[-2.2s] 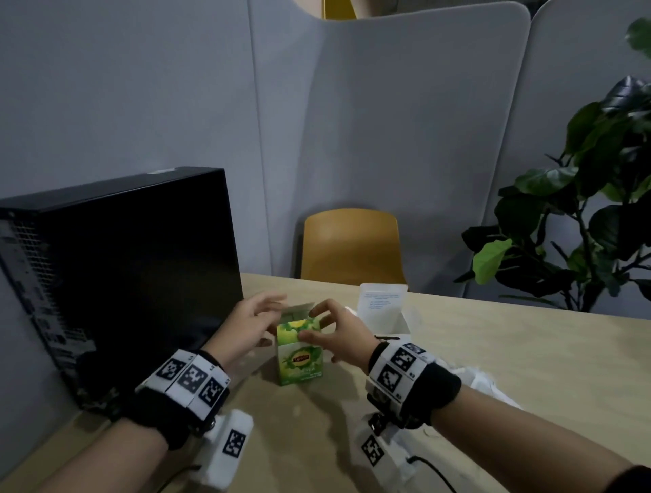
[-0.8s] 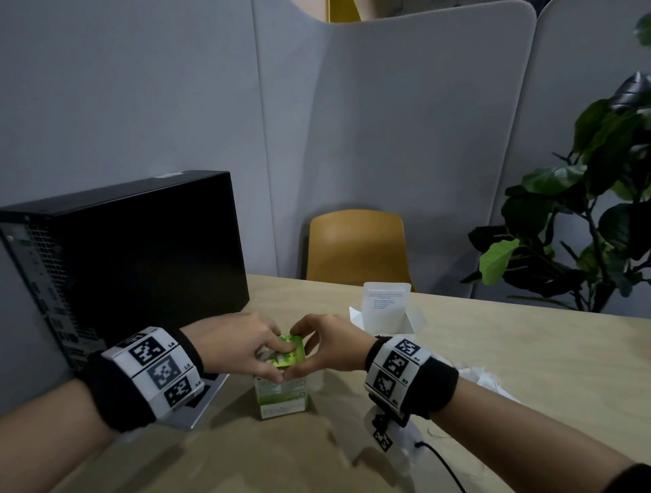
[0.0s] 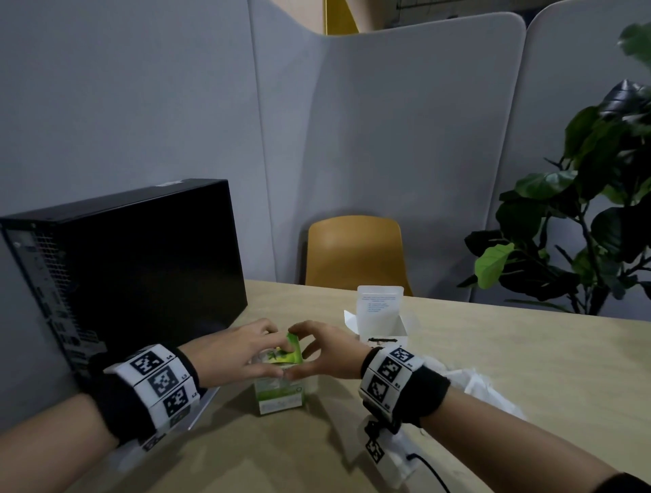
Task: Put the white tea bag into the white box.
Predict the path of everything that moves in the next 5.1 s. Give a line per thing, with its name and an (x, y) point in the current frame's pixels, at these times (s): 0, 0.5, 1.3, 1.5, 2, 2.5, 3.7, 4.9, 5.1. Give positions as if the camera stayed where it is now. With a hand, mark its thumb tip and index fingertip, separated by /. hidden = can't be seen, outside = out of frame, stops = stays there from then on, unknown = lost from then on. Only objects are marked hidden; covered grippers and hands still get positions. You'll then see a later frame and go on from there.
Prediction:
green Lipton tea box: (279, 380) (278, 378) (293, 338) (288, 332) stops
white Lagundi box: (381, 325) (381, 325) (381, 325) (381, 325) (397, 370) (407, 389) (426, 398) stops
white tea bag: hidden hidden hidden hidden hidden hidden (573, 402) (511, 333) (441, 311)
white tea bag: hidden hidden hidden hidden hidden hidden (519, 398) (438, 346) (414, 327)
left hand: (286, 373)/(297, 352) (285, 375)/(307, 336) (283, 338)/(308, 303) (341, 327)/(354, 300) (375, 372)/(391, 310) (385, 392)/(382, 362) (512, 382)/(505, 384) (431, 349)/(446, 318) (408, 313)/(424, 296)
right hand: (284, 376)/(288, 327) (283, 378)/(291, 333) (443, 418)/(410, 367) (452, 432)/(412, 375) (493, 413)/(468, 377) (510, 427)/(490, 387) (568, 385)/(571, 386) (498, 326)/(499, 321) (448, 305)/(464, 304)

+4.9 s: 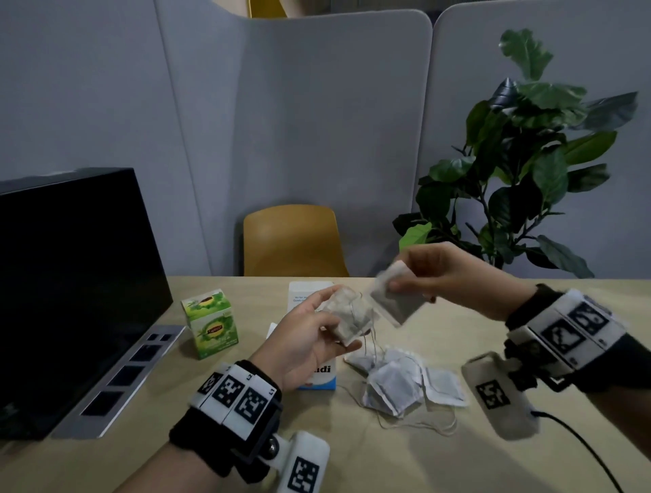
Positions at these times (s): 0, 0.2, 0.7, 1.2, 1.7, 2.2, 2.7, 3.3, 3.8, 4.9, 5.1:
white Lagundi box: (317, 364) (317, 364) (317, 364) (304, 357) (321, 357) (317, 352) (323, 333) (323, 333) (323, 333) (312, 349) (312, 348)
white tea bag: (398, 293) (346, 282) (311, 279) (312, 299) hidden hidden hidden hidden hidden hidden hidden
white tea bag: (347, 314) (326, 299) hidden hidden hidden hidden hidden hidden hidden hidden hidden
white tea bag: (445, 386) (445, 386) (445, 386) (445, 386) (445, 386) (444, 387) (444, 387) (429, 306) (337, 280) (307, 326) (311, 333)
white tea bag: hidden hidden hidden hidden hidden hidden (402, 388) (375, 330) (317, 294) hidden hidden
left hand: (341, 318)/(353, 288) (320, 287)/(334, 271) (308, 279)/(317, 267) (310, 357)/(293, 304) (307, 372)/(309, 327) (307, 365)/(308, 317) (393, 380)/(383, 357) (372, 326)/(366, 327) (322, 290)/(326, 292) (306, 363)/(300, 313) (304, 364)/(299, 314)
right hand: (387, 288)/(390, 283) (352, 275)/(365, 273) (316, 279)/(330, 270) (324, 301)/(316, 288) (333, 337)/(309, 338) (348, 318)/(316, 327) (444, 401)/(444, 374) (427, 318)/(415, 310) (331, 295)/(330, 282) (310, 321)/(297, 321) (319, 333)/(297, 334)

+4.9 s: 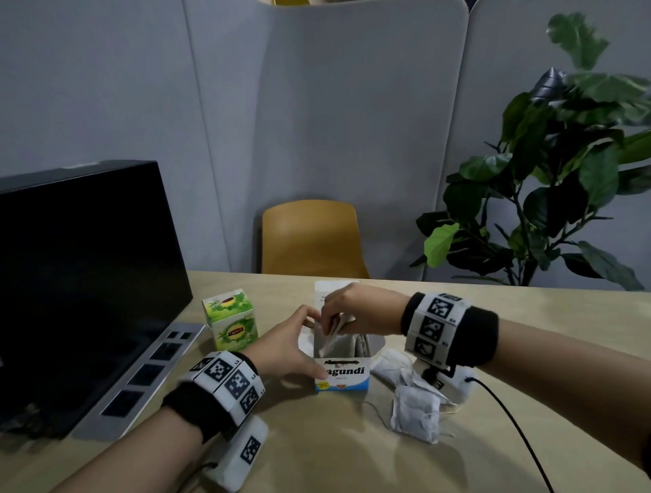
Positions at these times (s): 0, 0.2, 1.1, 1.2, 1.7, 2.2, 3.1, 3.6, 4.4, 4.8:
white Lagundi box: (342, 363) (341, 362) (342, 364) (342, 362) (346, 364) (348, 364) (353, 369) (358, 368) (360, 342) (360, 342)
white tea bag: hidden hidden hidden hidden hidden hidden hidden (437, 380) (464, 360) (438, 350)
white tea bag: (416, 414) (416, 414) (416, 414) (416, 414) (416, 414) (416, 414) (416, 414) (416, 414) (416, 414) (394, 354)
left hand: (331, 374)/(325, 320) (329, 375)/(324, 321) (330, 375)/(324, 317) (331, 375)/(322, 317) (333, 375)/(321, 313) (331, 377)/(324, 319) (319, 330)/(320, 315) (353, 374)/(349, 350) (416, 408)/(407, 380) (395, 337)/(396, 329)
right hand: (337, 330)/(323, 329) (346, 342)/(323, 342) (329, 339)/(311, 330) (327, 339)/(312, 325) (328, 339)/(313, 338) (351, 346)/(331, 349) (375, 381)/(345, 356) (372, 328)/(363, 324) (452, 348)/(458, 340) (440, 351)/(426, 315)

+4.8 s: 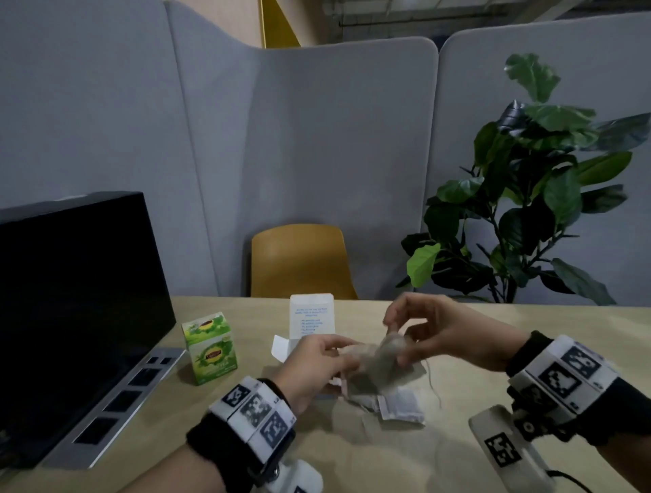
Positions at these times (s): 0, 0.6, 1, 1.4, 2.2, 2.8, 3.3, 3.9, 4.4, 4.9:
white Lagundi box: (309, 333) (309, 333) (309, 333) (305, 362) (311, 368) (319, 352) (319, 352) (319, 352) (313, 364) (314, 366)
white tea bag: (389, 361) (331, 320) (326, 292) hidden hidden hidden hidden hidden hidden hidden
white tea bag: (401, 406) (401, 406) (401, 406) (401, 406) (401, 406) (413, 397) (456, 343) (335, 299) (292, 297) (297, 346)
white tea bag: hidden (360, 388) (360, 388) (360, 388) (360, 388) (373, 395) (383, 400) (326, 318) hidden hidden
left hand: (362, 353)/(364, 345) (323, 313)/(321, 294) (309, 319)/(296, 302) (307, 385)/(301, 325) (305, 388)/(304, 331) (370, 371)/(384, 348) (394, 391)/(386, 374) (327, 299)/(334, 296) (311, 363)/(280, 307) (305, 377)/(293, 317)
right hand: (398, 364)/(386, 330) (334, 300)/(341, 283) (326, 299)/(333, 286) (311, 352)/(292, 351) (324, 353)/(305, 366) (415, 401)/(413, 390) (448, 359)/(453, 347) (329, 313)/(337, 290) (311, 304)/(305, 295) (305, 344)/(287, 347)

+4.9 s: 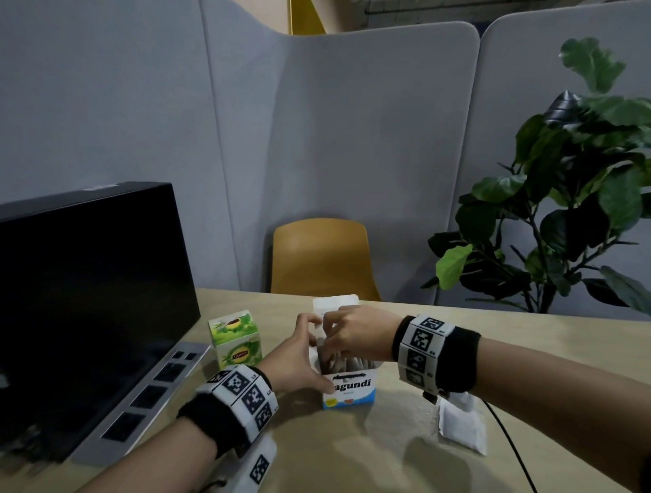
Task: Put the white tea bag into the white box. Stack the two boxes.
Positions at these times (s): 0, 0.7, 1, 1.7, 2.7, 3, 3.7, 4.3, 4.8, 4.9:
white Lagundi box: (348, 377) (352, 382) (355, 388) (360, 399) (358, 397) (361, 400) (363, 400) (355, 401) (353, 416) (353, 419)
white tea bag: (462, 427) (462, 427) (463, 426) (348, 377) hidden hidden hidden hidden hidden hidden
left hand: (337, 387)/(324, 321) (339, 396)/(332, 329) (341, 404)/(338, 334) (348, 411)/(343, 338) (338, 357)/(330, 337) (341, 368)/(345, 359) (321, 342)/(325, 332) (345, 379)/(327, 331) (335, 392)/(349, 348) (341, 404)/(351, 350)
right hand: (337, 352)/(318, 353) (370, 330)/(346, 339) (451, 429)/(452, 403) (350, 358)/(341, 359) (387, 369)/(392, 356) (387, 355)/(383, 346) (393, 326)/(386, 335) (359, 390)/(360, 341) (354, 389)/(335, 365) (353, 394)/(336, 370)

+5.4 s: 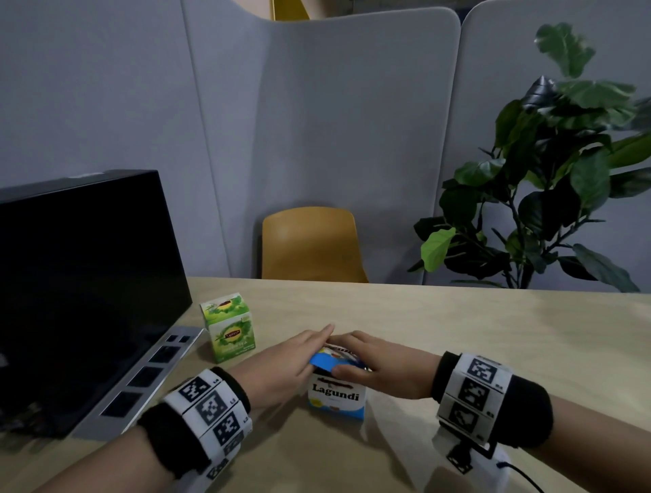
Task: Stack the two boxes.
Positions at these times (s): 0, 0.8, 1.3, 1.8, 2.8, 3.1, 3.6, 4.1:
green Lipton tea box: (229, 327) (229, 327) (229, 327) (229, 327) (229, 327) (229, 327) (238, 330) (299, 343)
white Lagundi box: (338, 385) (340, 391) (342, 388) (342, 389) (344, 381) (346, 382) (342, 378) (363, 337)
left hand: (320, 357)/(338, 317) (334, 376)/(335, 329) (332, 366)/(336, 328) (337, 393)/(341, 328) (336, 381)/(348, 339) (339, 382)/(359, 346) (257, 306)/(238, 269) (300, 354)/(306, 303)
right hand: (330, 368)/(320, 338) (335, 377)/(322, 340) (340, 370)/(323, 342) (340, 395)/(325, 338) (362, 368)/(367, 373) (359, 358)/(358, 336) (348, 388)/(333, 339) (371, 345)/(361, 305)

